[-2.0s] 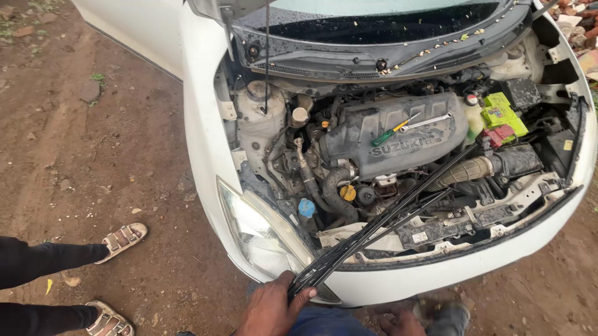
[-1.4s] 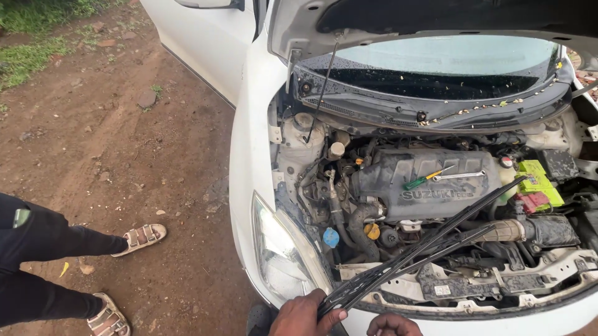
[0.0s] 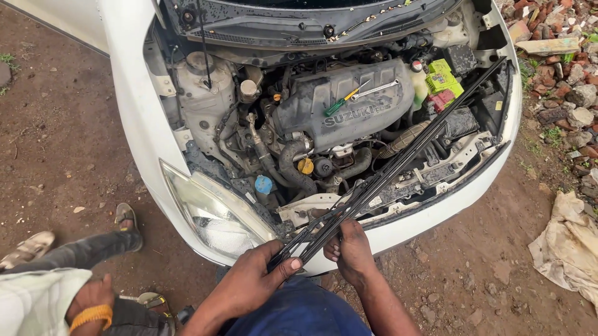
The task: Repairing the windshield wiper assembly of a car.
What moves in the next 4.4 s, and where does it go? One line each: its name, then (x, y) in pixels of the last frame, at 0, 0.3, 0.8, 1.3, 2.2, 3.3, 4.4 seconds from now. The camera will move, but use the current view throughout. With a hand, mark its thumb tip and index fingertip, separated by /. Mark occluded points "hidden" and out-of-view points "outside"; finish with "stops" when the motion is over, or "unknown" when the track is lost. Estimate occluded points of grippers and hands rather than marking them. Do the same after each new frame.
long black wiper arm with blade: (360, 196) (365, 194) (348, 177) (280, 163) (279, 121) (307, 152) (233, 148)
shorter black wiper arm with blade: (353, 207) (364, 204) (405, 189) (391, 221) (344, 157) (331, 153) (453, 232)
left hand: (300, 262)/(284, 269) (301, 263)/(286, 268) (287, 268)/(284, 240) (255, 249)/(259, 222) (245, 232)/(230, 232) (245, 227)/(236, 211) (210, 218)/(218, 212)
right hand: (340, 210)/(315, 218) (337, 205)/(322, 216) (347, 198)/(339, 210) (383, 203)/(361, 221) (305, 165)/(299, 186) (293, 167)/(293, 184) (486, 195)/(466, 207)

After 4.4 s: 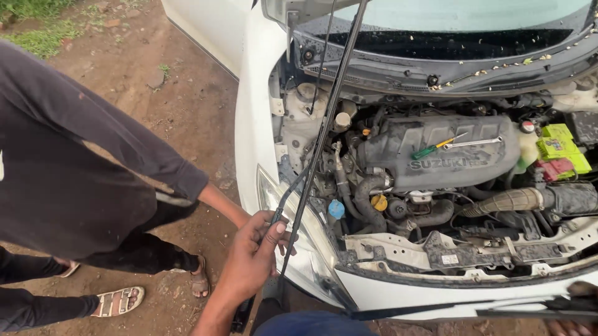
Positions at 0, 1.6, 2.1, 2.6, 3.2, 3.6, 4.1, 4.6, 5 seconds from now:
long black wiper arm with blade: (313, 168) hidden hidden (348, 182) (435, 260) (406, 262) (403, 272) stops
shorter black wiper arm with blade: (523, 306) outside outside (516, 181) stops
right hand: (572, 275)/(544, 283) outside outside (558, 302)/(545, 312) (351, 280)/(350, 276) (358, 270)/(351, 281) (368, 272)/(361, 295) (359, 277)/(349, 280) (360, 280)/(349, 289)

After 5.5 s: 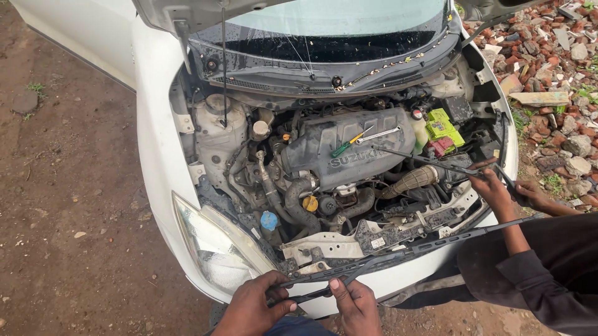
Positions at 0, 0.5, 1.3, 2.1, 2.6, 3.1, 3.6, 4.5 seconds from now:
long black wiper arm with blade: (372, 265) (376, 266) (380, 269) (364, 250) (371, 262) (339, 281) (352, 272) (387, 148)
left hand: (294, 309)/(286, 285) (293, 312)/(290, 280) (293, 314)/(294, 287) (287, 299)/(288, 268) (290, 296)/(292, 267) (235, 282)/(241, 245) (210, 237)/(213, 221) (207, 181)/(208, 172)
right hand: (334, 279)/(326, 286) (342, 277)/(333, 286) (525, 190)/(532, 183) (321, 277)/(317, 279) (322, 280)/(327, 309) (323, 281)/(320, 301) (342, 269)/(338, 274) (389, 141)/(379, 169)

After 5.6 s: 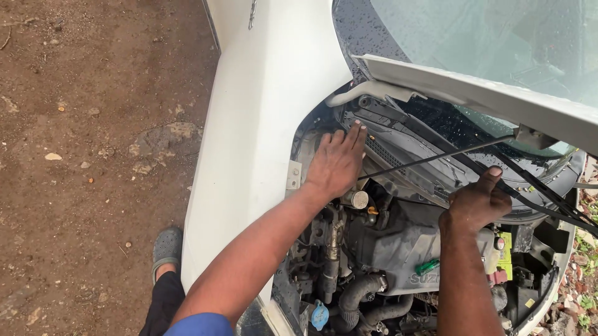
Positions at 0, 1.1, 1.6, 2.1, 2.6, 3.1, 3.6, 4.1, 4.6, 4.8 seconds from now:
long black wiper arm with blade: (500, 182) (498, 179) (491, 182) (502, 180) (453, 140) (423, 141) (430, 142) (453, 144) (448, 150) (448, 137)
left hand: (361, 154)/(362, 128) (363, 147)/(349, 121) (361, 147)/(355, 105) (355, 140)/(353, 102) (350, 136)/(350, 99) (354, 135)/(353, 99) (354, 135)/(354, 99) (356, 137)/(359, 103) (363, 141)/(363, 104) (368, 139)/(366, 102)
right hand: (499, 170)/(491, 190) (485, 164)/(480, 188) (478, 165)/(466, 193) (472, 155)/(461, 171) (473, 135)/(462, 148) (448, 146)/(449, 148) (455, 136)/(452, 141) (466, 132)/(462, 145) (467, 154)/(451, 157) (411, 222)/(397, 224)

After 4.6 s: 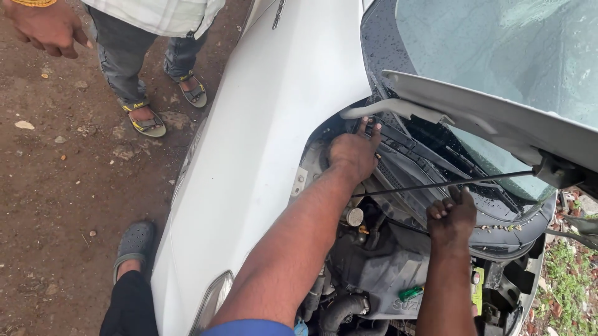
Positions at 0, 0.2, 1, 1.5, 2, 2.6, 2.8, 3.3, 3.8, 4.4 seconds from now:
long black wiper arm with blade: (447, 182) (450, 169) (465, 157) stops
small metal nut: hidden hidden outside outside outside outside (430, 260) (392, 120) (381, 113) (382, 109)
left hand: (372, 161)/(377, 124) (376, 160)/(379, 123) outside outside outside (315, 310)/outside (318, 256)/(302, 269) (309, 242)/(297, 253) (306, 238)/(293, 253) (306, 235)/(294, 251)
right hand: (467, 189)/(452, 190) (408, 248)/(394, 249) outside outside outside outside (427, 260)/(432, 258) (389, 126)/(396, 120) (379, 118)/(385, 112) (379, 115)/(383, 110)

